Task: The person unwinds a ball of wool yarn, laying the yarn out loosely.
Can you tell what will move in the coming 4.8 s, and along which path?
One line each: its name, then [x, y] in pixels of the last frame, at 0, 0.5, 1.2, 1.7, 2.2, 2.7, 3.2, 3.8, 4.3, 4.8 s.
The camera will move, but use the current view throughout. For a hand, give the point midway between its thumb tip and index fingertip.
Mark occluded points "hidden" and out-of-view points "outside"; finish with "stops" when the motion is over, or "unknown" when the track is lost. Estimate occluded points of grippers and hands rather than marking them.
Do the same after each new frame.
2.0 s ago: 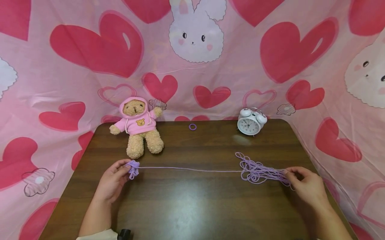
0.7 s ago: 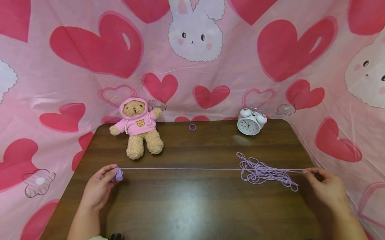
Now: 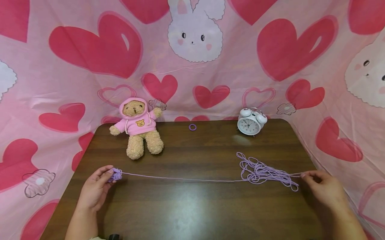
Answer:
left hand: [110, 171] [112, 170] [115, 170] [119, 170] [125, 166] [135, 164] [146, 163] [160, 162] [169, 163] [172, 164]
right hand: [308, 177] [307, 180] [302, 177] [285, 170] [267, 163] [245, 160] [223, 162] [203, 165] [190, 170] [181, 173]

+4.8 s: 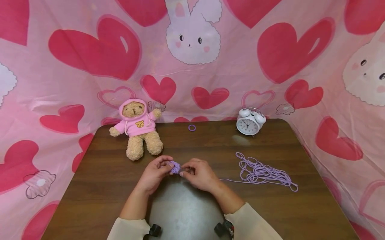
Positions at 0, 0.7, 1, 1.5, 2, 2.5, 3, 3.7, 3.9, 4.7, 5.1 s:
purple wool yarn: [256, 172] [255, 172] [255, 172] [256, 172] [255, 172] [257, 172] [264, 172] [247, 173] [248, 173] [255, 171] [255, 171]
left hand: [172, 164] [170, 165] [167, 166] [161, 165] [155, 164] [151, 164] [147, 164] [140, 164] [138, 164] [131, 166] [125, 167]
right hand: [180, 173] [187, 169] [191, 168] [197, 169] [207, 169] [219, 169] [231, 167] [247, 166] [252, 166] [274, 166] [284, 167]

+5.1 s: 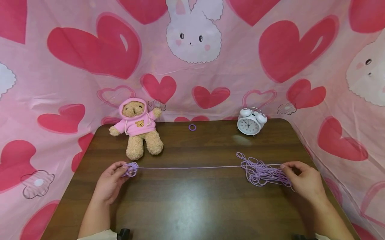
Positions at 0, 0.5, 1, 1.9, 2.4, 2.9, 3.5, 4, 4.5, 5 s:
purple wool yarn: [256, 172] [257, 173] [256, 173] [257, 173] [257, 173] [257, 173] [257, 173] [253, 174] [267, 175] [258, 174]
left hand: [125, 167] [117, 169] [112, 170] [112, 171] [113, 170] [115, 170] [122, 167] [130, 165] [144, 164] [157, 163]
right hand: [285, 168] [297, 169] [298, 170] [298, 178] [300, 179] [295, 174] [273, 164] [253, 161] [231, 164] [215, 166]

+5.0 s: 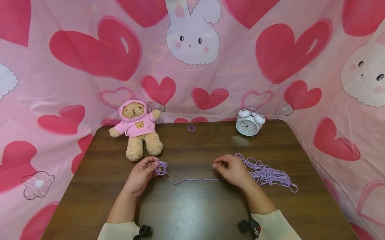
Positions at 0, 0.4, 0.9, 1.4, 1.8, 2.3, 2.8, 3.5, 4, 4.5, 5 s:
purple wool yarn: [257, 173] [255, 173] [256, 172] [255, 172] [256, 173] [255, 173] [255, 173] [258, 173] [265, 174] [244, 172] [249, 172]
left hand: [157, 164] [167, 162] [174, 160] [173, 159] [169, 159] [162, 160] [155, 161] [146, 162] [142, 162] [139, 162] [134, 163]
right hand: [214, 166] [201, 169] [187, 174] [180, 177] [184, 176] [192, 177] [204, 174] [221, 172] [232, 170] [244, 170] [257, 167]

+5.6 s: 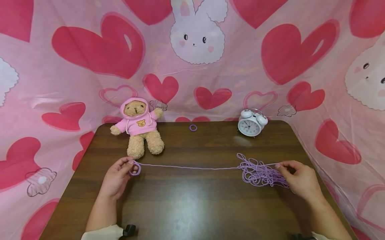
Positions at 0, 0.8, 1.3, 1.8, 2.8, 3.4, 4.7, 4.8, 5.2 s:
left hand: [131, 162] [129, 162] [127, 162] [128, 163] [131, 163] [133, 162] [140, 157] stops
right hand: [281, 167] [297, 173] [303, 178] [299, 183] [289, 175] [264, 165] [201, 174] [199, 175] [187, 176]

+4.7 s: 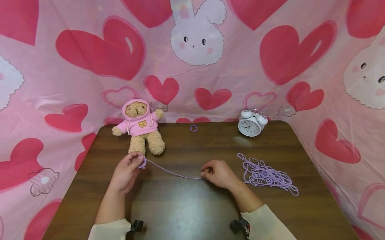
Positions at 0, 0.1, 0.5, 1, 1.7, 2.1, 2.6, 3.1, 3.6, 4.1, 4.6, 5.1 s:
purple wool yarn: [259, 174] [258, 174] [259, 174] [259, 174] [259, 174] [258, 174] [258, 174] [269, 176] [249, 174] [255, 173] [257, 174] [258, 174]
left hand: [141, 157] [141, 157] [141, 157] [141, 157] [140, 158] [139, 159] [137, 159] [136, 159] [135, 160] [136, 161] [141, 163] [154, 168]
right hand: [202, 174] [199, 175] [188, 176] [179, 179] [184, 177] [197, 174] [214, 172] [233, 170] [254, 169] [271, 170] [278, 174] [290, 176]

